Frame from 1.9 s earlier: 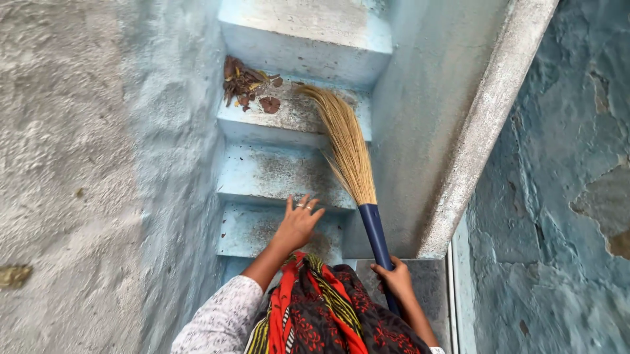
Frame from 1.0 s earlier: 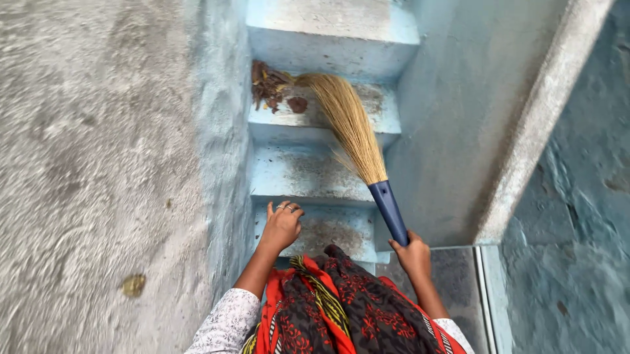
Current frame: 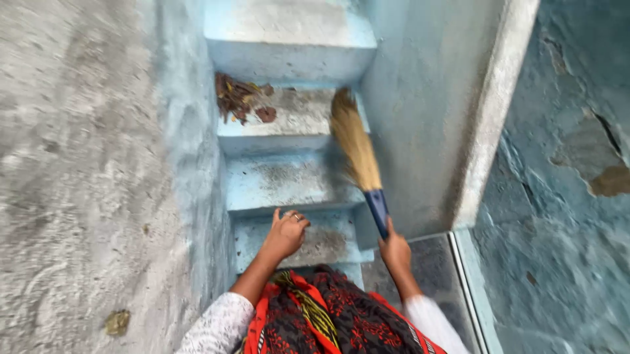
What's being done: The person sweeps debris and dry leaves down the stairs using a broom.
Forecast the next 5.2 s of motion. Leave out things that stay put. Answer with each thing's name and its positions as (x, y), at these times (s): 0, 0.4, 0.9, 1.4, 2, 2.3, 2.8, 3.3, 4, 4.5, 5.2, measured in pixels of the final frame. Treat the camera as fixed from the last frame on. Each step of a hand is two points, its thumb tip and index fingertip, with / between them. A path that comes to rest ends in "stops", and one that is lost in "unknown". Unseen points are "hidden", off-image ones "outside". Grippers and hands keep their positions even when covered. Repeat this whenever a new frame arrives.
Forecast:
grass broom with blue handle: (370, 185) (380, 168) (388, 183) (392, 181) (381, 174) (391, 173) (378, 175) (370, 177) (358, 173) (340, 149) (313, 136)
left hand: (301, 230)/(307, 223) (309, 227)/(317, 222) (309, 227)/(315, 221) (314, 226)/(321, 221) (313, 234)/(318, 230) (316, 234)/(322, 229) (314, 233)/(320, 229) (291, 230)/(293, 224) (279, 240)/(282, 235) (273, 246)/(277, 239) (272, 254)/(276, 248)
right hand: (379, 240)/(390, 216) (384, 220)/(396, 197) (398, 241)/(409, 216) (405, 236)/(415, 218) (391, 219)/(396, 206) (397, 220)/(404, 204) (388, 223)/(394, 209) (384, 223)/(389, 205) (378, 223)/(382, 205) (365, 195)/(367, 181) (338, 177)/(340, 159)

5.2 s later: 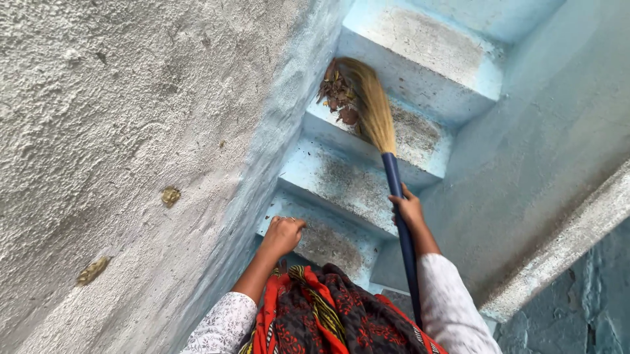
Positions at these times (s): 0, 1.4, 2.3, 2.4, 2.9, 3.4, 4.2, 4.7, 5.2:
grass broom with blue handle: (388, 150) (380, 203) (387, 224) (390, 218) (375, 226) (398, 222) (446, 226) (442, 231) (439, 217)
pile of dry leaves: (337, 91) (323, 125) (315, 155) stops
left hand: (297, 230)/(303, 227) (296, 216)/(302, 212) (298, 223)/(305, 219) (299, 224)/(305, 220) (297, 229)/(303, 224) (306, 229)/(312, 224) (310, 222)/(315, 222) (324, 216)/(330, 217) (328, 217)/(335, 217)
right hand: (390, 199)/(401, 184) (386, 262)/(399, 240) (396, 289)/(408, 265) (396, 280)/(409, 258) (385, 289)/(397, 266) (398, 285)/(413, 264) (420, 290)/(444, 270) (410, 292)/(437, 269) (408, 279)/(431, 253)

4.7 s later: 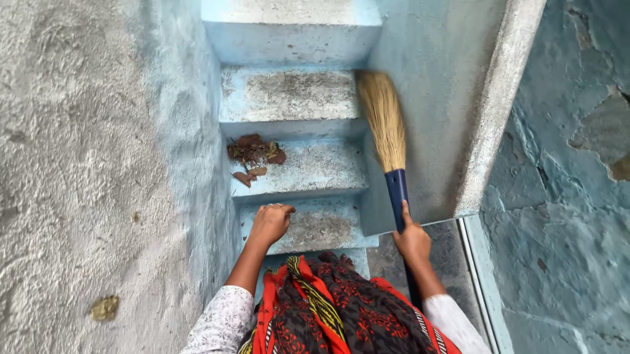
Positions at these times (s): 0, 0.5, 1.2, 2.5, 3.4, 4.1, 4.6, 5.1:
grass broom with blue handle: (394, 165) (386, 155) (385, 167) (381, 162) (357, 152) (300, 136) (324, 164) (298, 165)
left hand: (286, 213)/(292, 210) (291, 211)/(297, 208) (287, 210)/(293, 205) (281, 216)/(286, 210) (269, 234)/(274, 228) (259, 247)/(263, 238) (261, 239)/(266, 230) (265, 239)/(270, 230)
right hand: (395, 232)/(407, 200) (388, 222)/(395, 189) (387, 240)/(397, 202) (381, 209)/(394, 198) (376, 202)/(382, 182) (323, 176)/(327, 155) (355, 212)/(357, 186) (329, 206)/(328, 179)

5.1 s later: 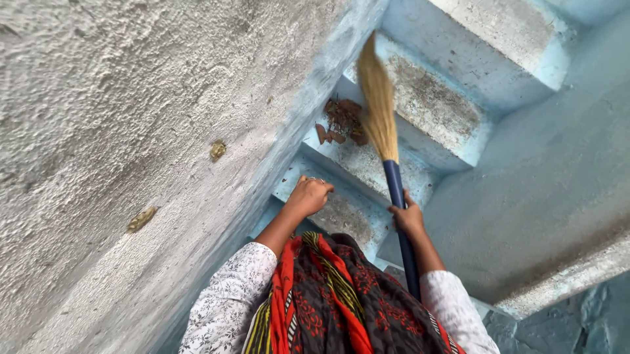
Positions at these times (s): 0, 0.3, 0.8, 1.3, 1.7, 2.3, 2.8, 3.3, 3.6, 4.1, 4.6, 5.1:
grass broom with blue handle: (390, 157) (404, 181) (386, 168) (385, 193) (410, 205) (424, 136) (429, 139) (430, 131) (433, 151) (431, 147) (432, 144) (425, 174)
left hand: (323, 195)/(331, 191) (326, 191)/(334, 189) (323, 191)/(331, 190) (327, 191)/(336, 191) (322, 192)/(332, 190) (317, 195)/(324, 189) (321, 184)/(329, 179) (336, 181)/(345, 176) (337, 182)/(344, 176) (335, 176)/(344, 174) (334, 178)/(340, 175) (327, 177)/(334, 174)
right hand: (389, 210)/(405, 188) (403, 241)/(421, 218) (387, 221)/(403, 198) (391, 251)/(407, 225) (409, 271)/(432, 246) (416, 183)/(437, 159) (421, 193)/(440, 166) (422, 186)/(438, 161) (423, 204)/(445, 181) (423, 197)/(442, 179) (421, 193)/(440, 176) (422, 232)/(440, 211)

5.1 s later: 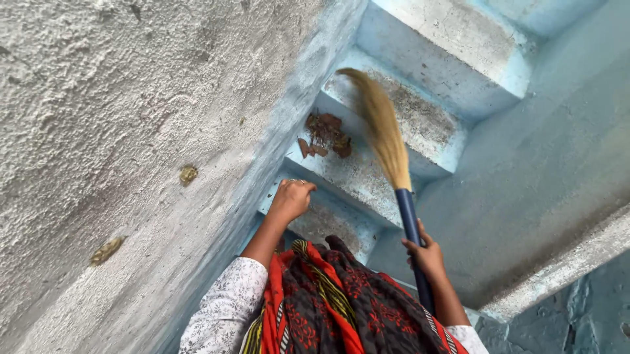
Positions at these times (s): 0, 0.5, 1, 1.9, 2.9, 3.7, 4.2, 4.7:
grass broom with blue handle: (403, 185) (369, 180) (387, 214) (401, 206) (403, 187) (399, 137) (395, 141) (405, 141)
left hand: (307, 193)/(314, 190) (317, 196)/(324, 193) (320, 199)/(327, 196) (307, 204)/(315, 202) (306, 207)/(314, 202) stops
right hand: (404, 243)/(420, 220) (374, 231)/(387, 206) (394, 277)/(410, 252) (399, 268)/(420, 241) (405, 247)/(423, 220) (414, 186)/(407, 159) (407, 187)/(402, 160) (396, 187)/(410, 160)

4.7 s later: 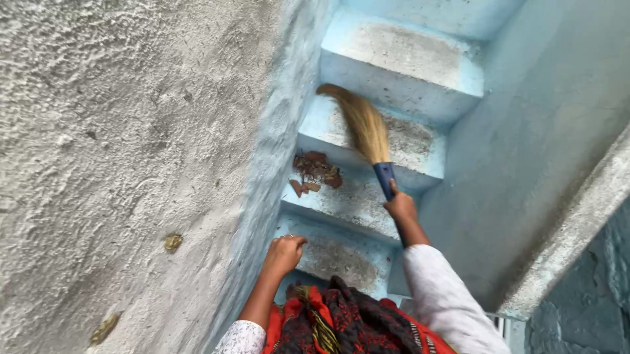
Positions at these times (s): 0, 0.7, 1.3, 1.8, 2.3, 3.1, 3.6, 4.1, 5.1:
grass broom with blue handle: (382, 161) (371, 166) (376, 164) (398, 161) (388, 179) (455, 224) (425, 224) (394, 206) (390, 210)
left hand: (299, 245)/(305, 242) (291, 249)/(297, 244) (300, 239)/(306, 235) (301, 236)/(306, 231) (301, 235)/(307, 229) (315, 232)/(322, 229) (297, 229)/(305, 226) (292, 232)/(300, 229) (308, 257)/(314, 250)
right hand: (385, 206)/(392, 178) (382, 218)/(389, 188) (388, 204)/(393, 179) (408, 210)/(415, 184) (403, 229)/(409, 200) (439, 278)/(454, 261) (412, 273)/(431, 250) (390, 256)/(405, 231) (409, 268)/(414, 233)

